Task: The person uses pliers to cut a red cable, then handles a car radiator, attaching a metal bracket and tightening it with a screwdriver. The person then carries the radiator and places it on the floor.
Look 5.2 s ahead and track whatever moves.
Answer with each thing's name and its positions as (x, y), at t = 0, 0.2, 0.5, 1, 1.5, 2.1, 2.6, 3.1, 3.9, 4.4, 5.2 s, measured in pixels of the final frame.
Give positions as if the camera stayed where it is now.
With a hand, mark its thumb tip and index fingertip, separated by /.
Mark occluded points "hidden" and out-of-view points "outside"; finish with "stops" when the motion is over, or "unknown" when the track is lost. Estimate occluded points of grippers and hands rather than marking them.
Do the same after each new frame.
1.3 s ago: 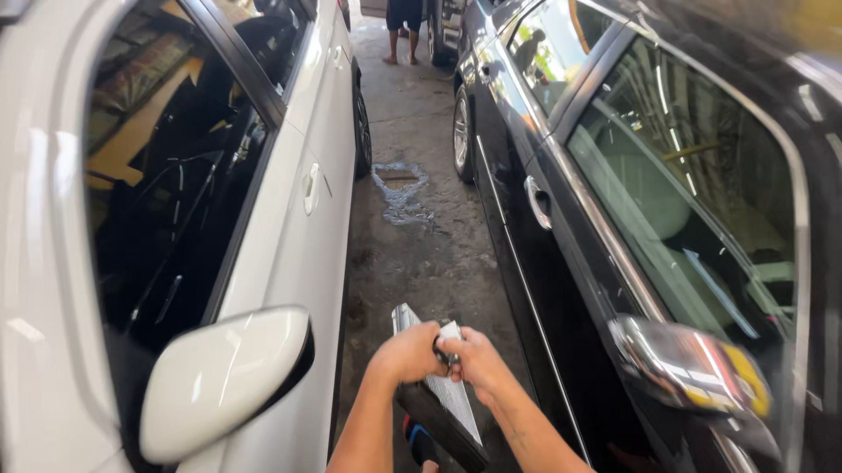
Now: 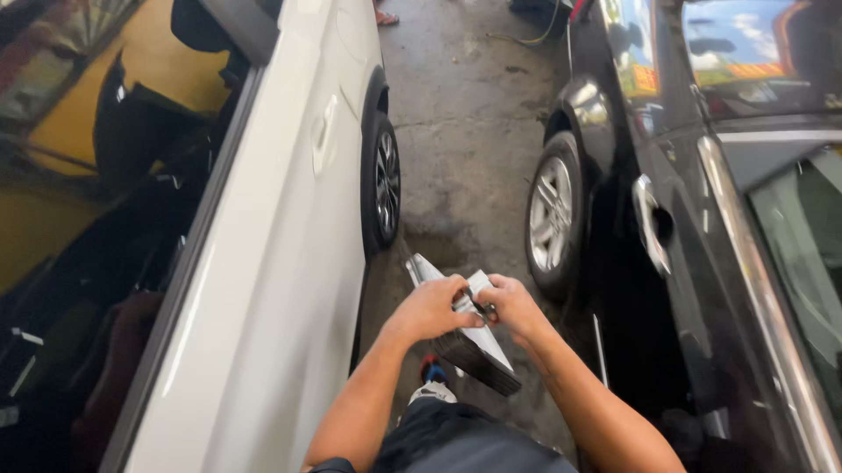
silver car radiator with metal fitting: (464, 331) (473, 235) (485, 148) (483, 60) (478, 2) outside outside outside outside outside (137, 73)
left hand: (479, 329)/(464, 300) (481, 233)/(472, 215) (472, 135)/(465, 123) (434, 62)/(424, 65) outside outside outside outside outside outside (144, 66)/(150, 76)
right hand: (478, 298)/(471, 295) (485, 220)/(480, 218) (493, 138)/(490, 137) (490, 55)/(486, 55) (491, 0)/(488, 2) outside outside outside outside outside (138, 72)/(139, 75)

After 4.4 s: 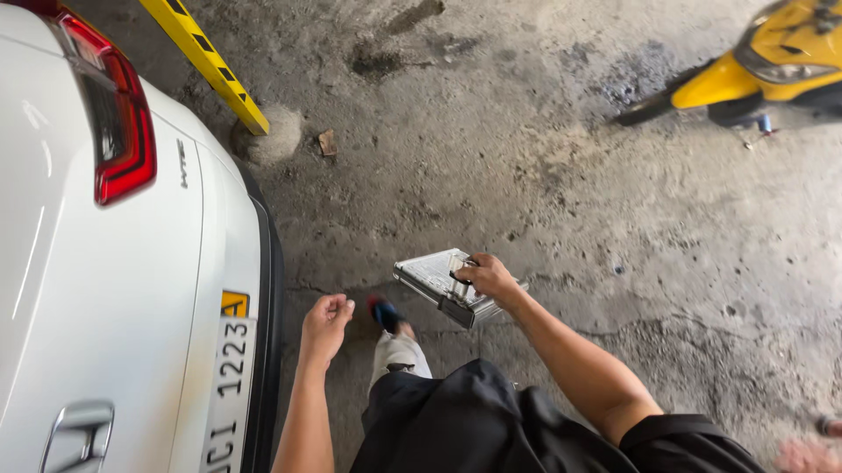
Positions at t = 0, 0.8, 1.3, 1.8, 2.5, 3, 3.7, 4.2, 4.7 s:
silver car radiator with metal fitting: (450, 285) (359, 142) (339, 146) (354, 138) (354, 138) hidden hidden hidden hidden
left hand: (350, 301)/(346, 297) (332, 168)/(328, 177) (350, 200)/(350, 207) (363, 197)/(363, 201) (401, 51)/(399, 55) outside outside outside outside
right hand: (456, 270)/(463, 272) (356, 145)/(360, 144) (353, 164)/(349, 158) (368, 147)/(368, 140) (448, 17)/(450, 20) outside outside outside outside

